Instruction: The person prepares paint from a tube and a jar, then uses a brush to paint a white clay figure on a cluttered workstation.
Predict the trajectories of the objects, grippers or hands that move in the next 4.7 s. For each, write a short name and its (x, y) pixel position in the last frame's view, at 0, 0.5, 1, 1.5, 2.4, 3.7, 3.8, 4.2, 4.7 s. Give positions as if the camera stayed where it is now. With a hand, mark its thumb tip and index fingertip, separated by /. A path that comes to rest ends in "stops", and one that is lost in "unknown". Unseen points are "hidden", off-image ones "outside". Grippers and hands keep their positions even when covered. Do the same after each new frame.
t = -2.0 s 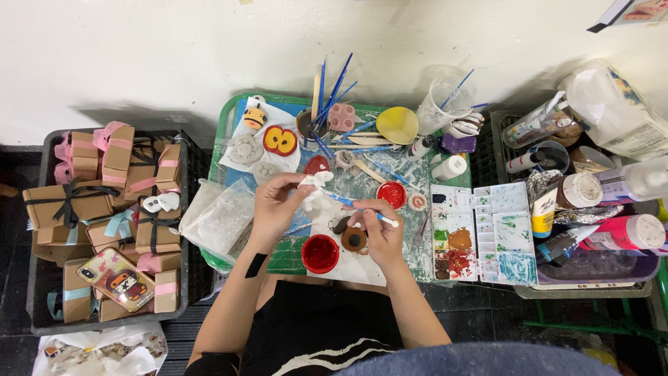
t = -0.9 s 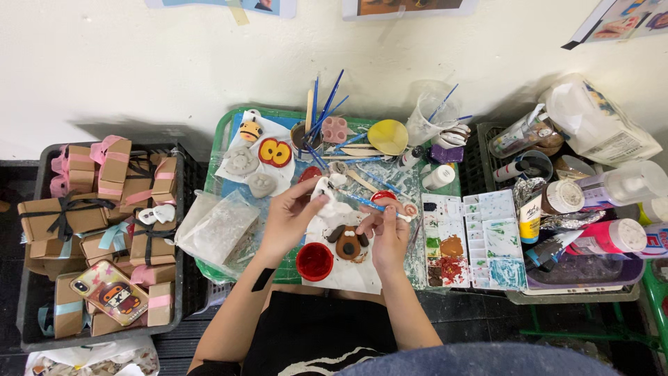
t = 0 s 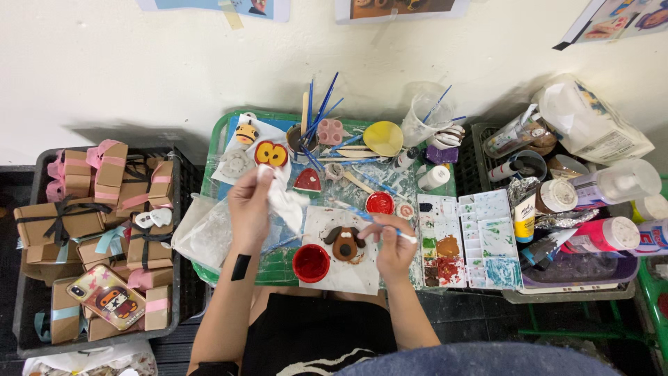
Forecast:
blue and white paintbrush: (375, 220) (358, 211) (360, 215) (363, 215) (378, 211) (374, 223) (374, 226) (368, 232) (367, 254)
crumpled white tissue: (283, 200) (308, 206) (314, 217) (309, 231) (337, 204) (263, 204) stops
left hand: (276, 178)/(280, 170) (293, 184)/(310, 166) (308, 204)/(312, 183) (302, 217)/(305, 206) (321, 210)/(327, 188) (315, 223)/(309, 207) (323, 220)/(318, 210) (301, 225)/(303, 218) (327, 284)/(313, 240)
right hand: (388, 229)/(378, 221) (370, 215)/(360, 209) (370, 217)/(359, 213) (379, 213)/(365, 213) (394, 208)/(383, 207) (393, 230)/(387, 224) (390, 233)/(384, 227) (382, 237)/(376, 232) (381, 256)/(380, 251)

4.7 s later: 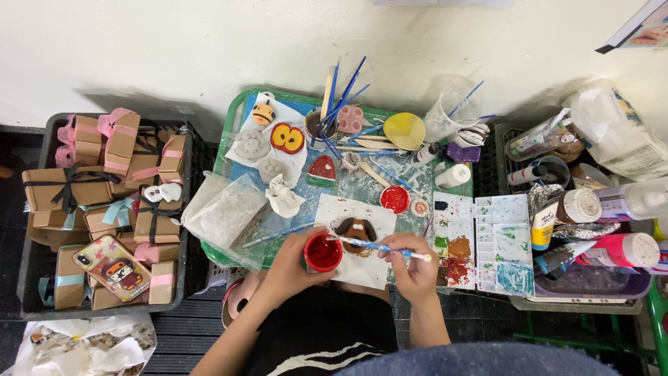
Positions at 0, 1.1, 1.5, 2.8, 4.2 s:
blue and white paintbrush: (379, 248) (376, 256) (386, 253) (410, 247) (469, 229)
open red paint jar: (323, 253) (322, 215) (322, 214) (338, 211) (328, 237)
left hand: (335, 274)/(324, 229) (321, 221)/(333, 201) (323, 222)/(333, 199) (339, 222)/(346, 192) (341, 253)/(330, 221)
right hand: (392, 251)/(392, 246) (378, 260)/(381, 256) (389, 256)/(391, 251) (418, 252)/(419, 246) (471, 233)/(473, 228)

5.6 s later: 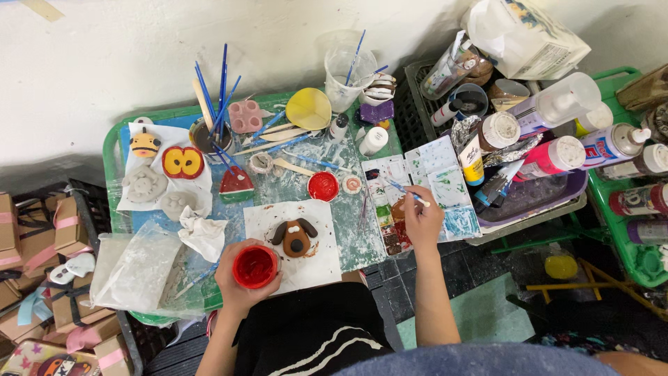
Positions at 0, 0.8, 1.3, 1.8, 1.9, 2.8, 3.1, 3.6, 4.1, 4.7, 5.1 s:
blue and white paintbrush: (406, 191) (401, 198) (389, 214) (410, 205) (416, 199) (409, 184) stops
right hand: (409, 194)/(409, 189) (405, 200)/(404, 194) (388, 219)/(389, 211) (413, 210)/(415, 206) (420, 203)/(420, 198) (413, 184)/(415, 182) (415, 182)/(416, 179) (414, 180)/(414, 178) stops

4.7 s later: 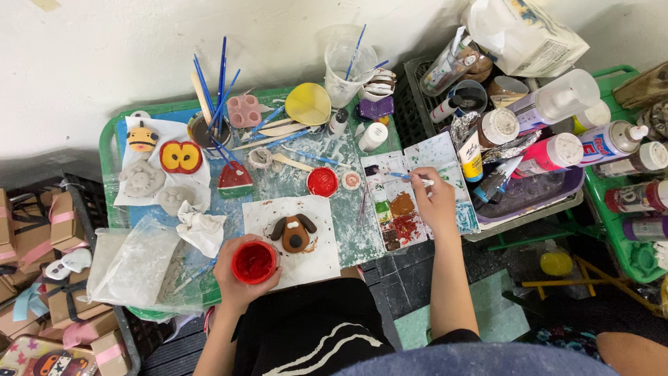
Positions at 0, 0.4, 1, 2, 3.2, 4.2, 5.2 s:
blue and white paintbrush: (408, 178) (405, 178) (409, 176) (406, 180) (406, 180) (410, 180) (400, 198)
right hand: (414, 176)/(412, 174) (410, 176)/(409, 174) (416, 173)/(414, 172) (413, 176)/(411, 175) (414, 178)/(412, 175) (419, 181)/(418, 177) (401, 201)/(401, 195)

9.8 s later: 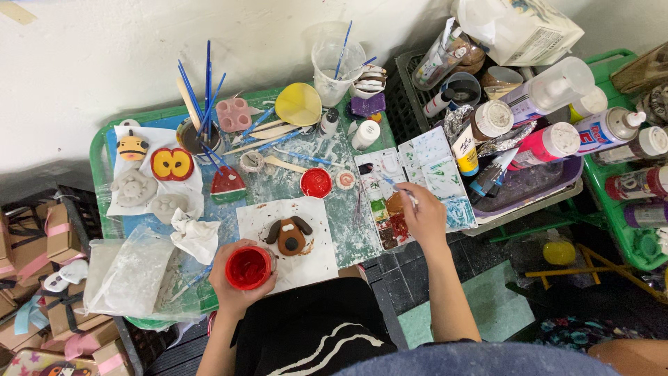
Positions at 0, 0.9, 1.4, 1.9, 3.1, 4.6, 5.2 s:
blue and white paintbrush: (398, 188) (402, 205) (412, 193) (406, 192) (310, 205) (314, 223) (303, 226)
crumpled white tissue: (194, 236) (194, 236) (194, 236) (194, 236) (251, 198) (231, 202) (257, 214)
left hand: (275, 271)/(248, 244) (275, 270)/(248, 243) (275, 270)/(248, 244) (275, 269)/(246, 245) (255, 204)/(241, 181) (235, 213)/(219, 187) (264, 222)/(251, 201)
right hand: (403, 191)/(401, 185) (404, 211)/(402, 200) (423, 194)/(417, 188) (428, 195)/(418, 194) (318, 217)/(313, 204) (324, 230)/(318, 221) (309, 234)/(306, 223)

